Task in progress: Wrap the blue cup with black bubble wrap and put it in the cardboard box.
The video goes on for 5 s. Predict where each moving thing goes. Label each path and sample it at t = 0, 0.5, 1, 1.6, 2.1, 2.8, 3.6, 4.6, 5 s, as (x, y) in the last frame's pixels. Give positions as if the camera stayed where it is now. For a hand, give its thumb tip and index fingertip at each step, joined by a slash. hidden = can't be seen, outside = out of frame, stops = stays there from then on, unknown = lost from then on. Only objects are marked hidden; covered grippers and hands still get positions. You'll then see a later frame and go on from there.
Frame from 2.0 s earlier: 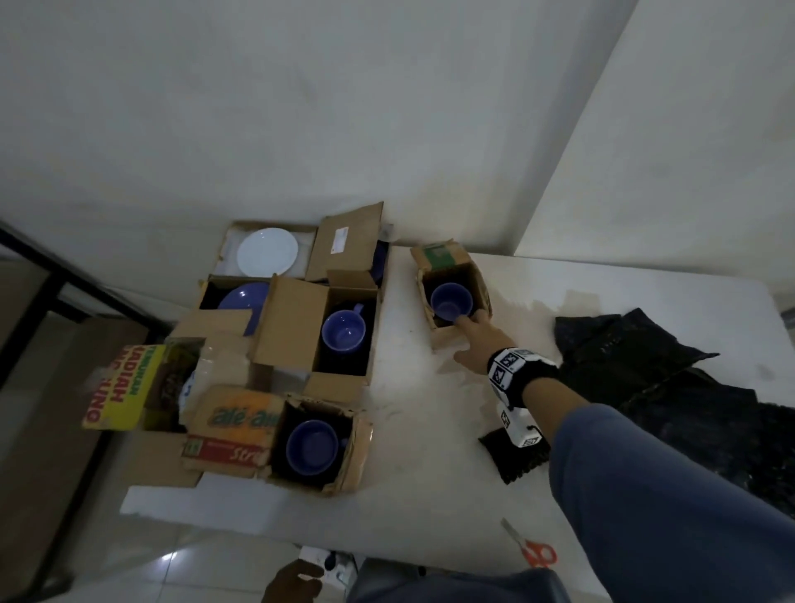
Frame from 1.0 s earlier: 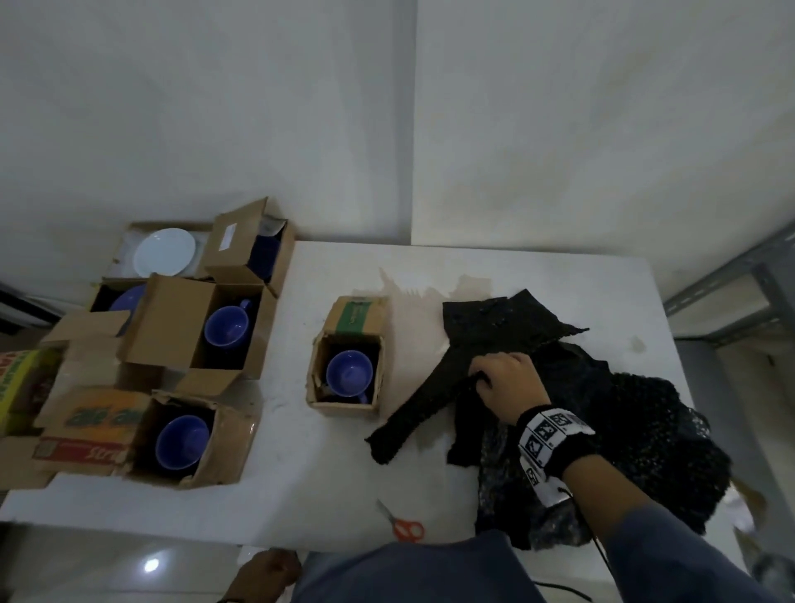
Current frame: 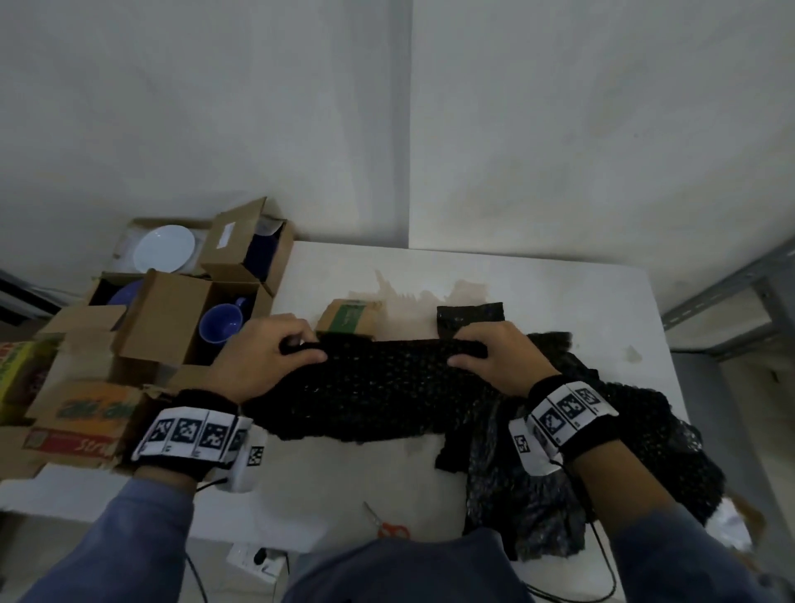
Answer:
small cardboard box with green tape: (348, 321) (348, 321) (346, 312) (374, 331) (384, 342) (416, 362) (402, 348) stops
black bubble wrap sheet: (379, 388) (357, 369) (357, 372) (351, 411) (359, 413) (352, 415) (347, 411) stops
left hand: (326, 354)/(315, 353) (254, 322)/(254, 302) (323, 402)/(325, 372) (300, 381)/(323, 352) (347, 414)/(339, 384) (337, 391)/(349, 356) (333, 381)/(341, 351) (335, 374)/(347, 359) (337, 372)/(344, 356)
right hand: (447, 358)/(452, 353) (427, 344)/(446, 352) (370, 391)/(374, 355) (375, 407)/(371, 386) (393, 406)/(382, 387) (365, 386)/(366, 369) (368, 378)/(370, 367) (354, 375)/(364, 375) (351, 372)/(364, 372)

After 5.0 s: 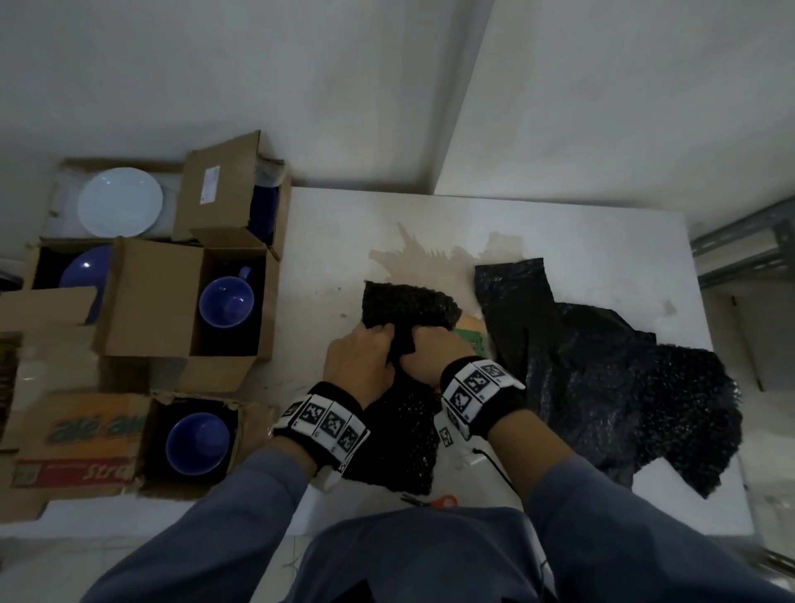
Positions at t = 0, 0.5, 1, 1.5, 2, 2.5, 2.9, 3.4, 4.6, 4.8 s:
left hand: (386, 356)/(390, 335) (387, 355)/(378, 343) (387, 344)/(380, 337) (390, 338)/(387, 330) (396, 345)/(395, 333) (394, 340)/(402, 314) (395, 356)/(396, 320) (387, 361)/(383, 333) (385, 354)/(391, 329) (385, 351)/(395, 329)
right hand: (404, 356)/(414, 352) (405, 350)/(417, 348) (405, 357)/(416, 355) (405, 358)/(413, 355) (405, 357)/(416, 338) (404, 355)/(411, 341) (408, 364)/(414, 333) (403, 360)/(416, 346) stops

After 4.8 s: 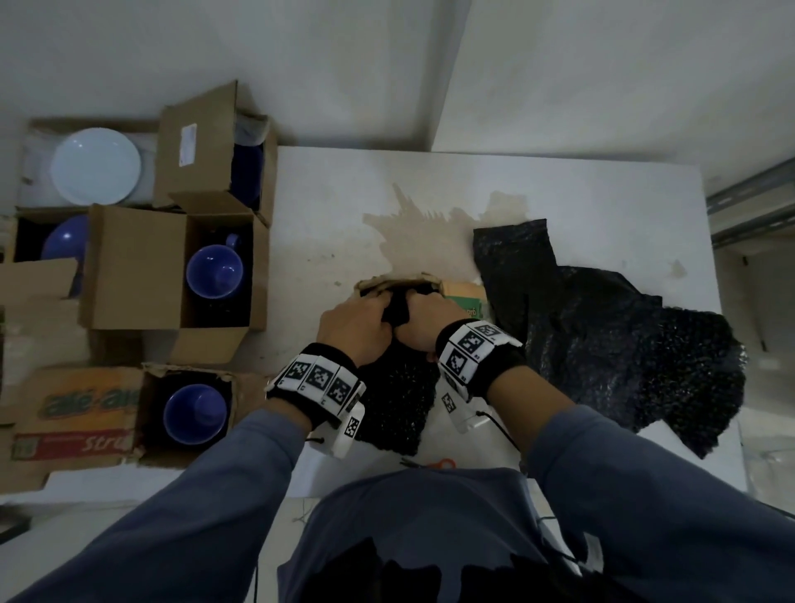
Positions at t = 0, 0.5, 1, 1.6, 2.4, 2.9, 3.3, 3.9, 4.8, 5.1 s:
small cardboard box with green tape: (453, 300) (454, 300) (411, 325) (431, 346) (419, 332) (404, 335) (405, 329) (374, 339) (364, 334) (363, 331)
black bubble wrap sheet: (396, 375) (398, 376) (379, 368) (345, 334) (350, 317) (378, 264) (429, 276) (435, 282) (423, 279) (423, 278)
smooth black bubble wrap strip: (515, 280) (515, 280) (515, 280) (502, 346) (511, 341) (517, 321) stops
left hand: (380, 320)/(391, 297) (378, 328)/(376, 307) (372, 313)/(384, 292) (407, 369)/(414, 353) (405, 350)/(416, 323) (380, 319)/(395, 317) (403, 367)/(407, 358) (424, 349)/(422, 317) (433, 338)/(420, 291) (437, 339)/(420, 289)
right hand: (398, 327)/(410, 309) (392, 331)/(410, 316) (396, 333)/(409, 329) (484, 355)/(473, 339) (510, 374)/(502, 320) (465, 325)/(430, 295) (442, 353)/(430, 349) (449, 353)/(451, 330) (439, 337)/(440, 306) (437, 339)/(435, 295)

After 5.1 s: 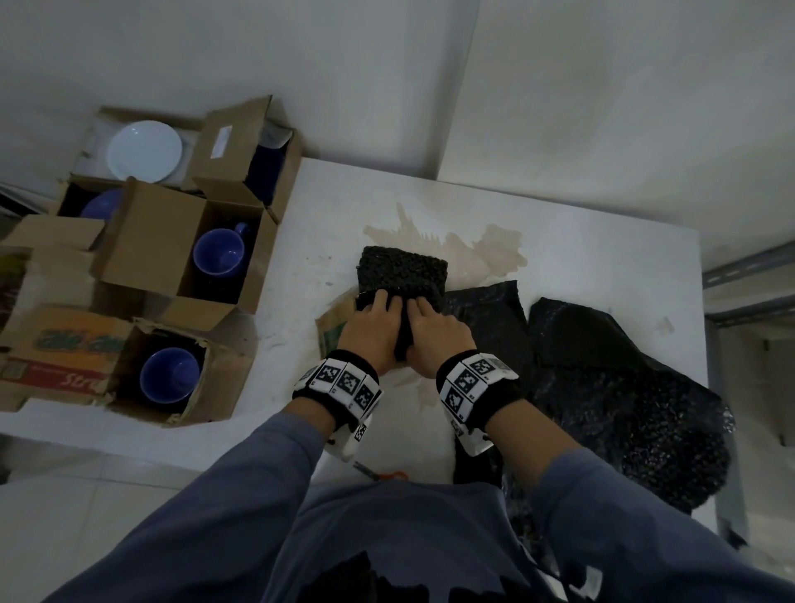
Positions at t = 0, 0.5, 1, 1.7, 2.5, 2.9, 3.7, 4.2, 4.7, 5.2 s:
black bubble wrap sheet: (402, 286) (410, 297) (407, 296) (400, 295) (400, 302) stops
left hand: (406, 346)/(399, 296) (394, 353)/(400, 315) (402, 348)/(401, 305) (401, 342)/(400, 308) (399, 353)/(400, 311) (400, 356)/(400, 316) (404, 348)/(400, 311) (406, 356)/(397, 310) stops
right hand: (405, 345)/(412, 304) (410, 356)/(422, 325) (409, 353)/(415, 323) (414, 342)/(419, 329) (410, 358)/(416, 329) (407, 351)/(418, 326) (405, 346)/(408, 313) stops

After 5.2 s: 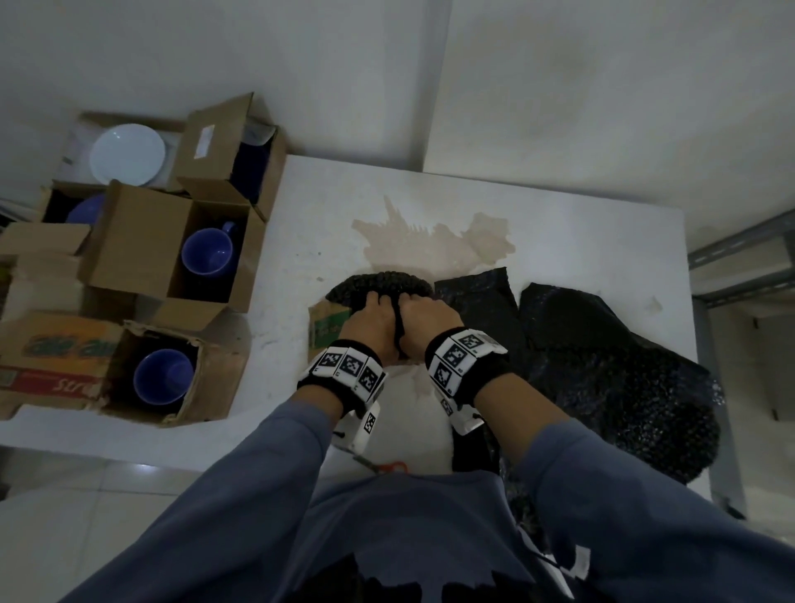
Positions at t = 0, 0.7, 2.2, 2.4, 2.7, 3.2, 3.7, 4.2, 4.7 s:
left hand: (399, 347)/(385, 299) (393, 345)/(384, 303) (399, 348)/(382, 307) (410, 357)/(390, 304) (408, 357)/(388, 303) (399, 359)/(386, 310) (400, 336)/(391, 302) (391, 329)/(384, 305) (386, 329)/(380, 307)

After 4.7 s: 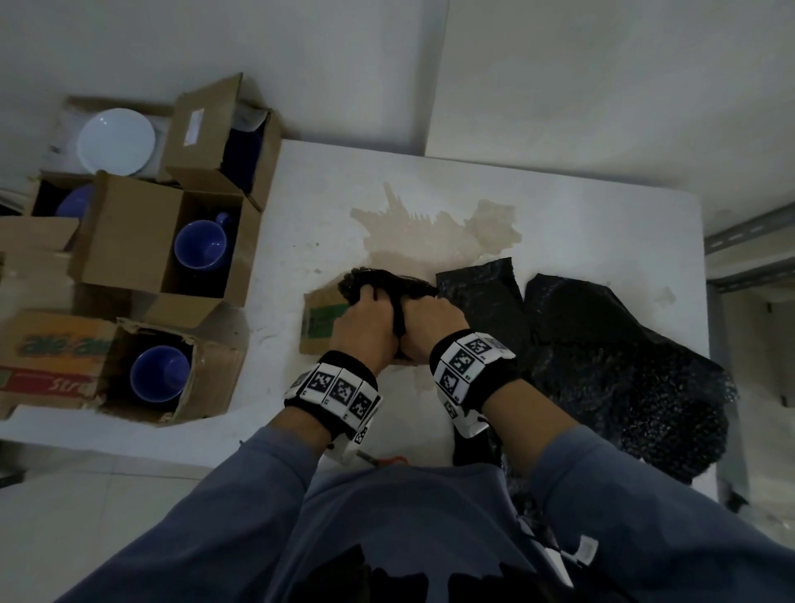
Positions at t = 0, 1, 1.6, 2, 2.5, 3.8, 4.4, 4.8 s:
small cardboard box with green tape: (328, 318) (365, 315) (377, 324) (374, 321) (378, 317) (373, 315) (374, 310) (373, 308)
black bubble wrap sheet: (391, 290) (393, 299) (401, 321) (390, 316) (396, 316) (385, 323) (387, 321) (381, 314)
left hand: (386, 326)/(379, 302) (392, 325)/(388, 306) (382, 326)/(388, 295) (381, 344)/(385, 335) (402, 358)/(390, 316) (401, 350)/(376, 302) (398, 353)/(378, 304) (404, 352)/(385, 300)
right hand: (402, 329)/(403, 317) (407, 323)/(405, 303) (415, 308)/(409, 286) (419, 339)/(421, 329) (403, 357)/(415, 322) (419, 377)/(411, 353) (403, 372)/(399, 320) (402, 368)/(395, 310)

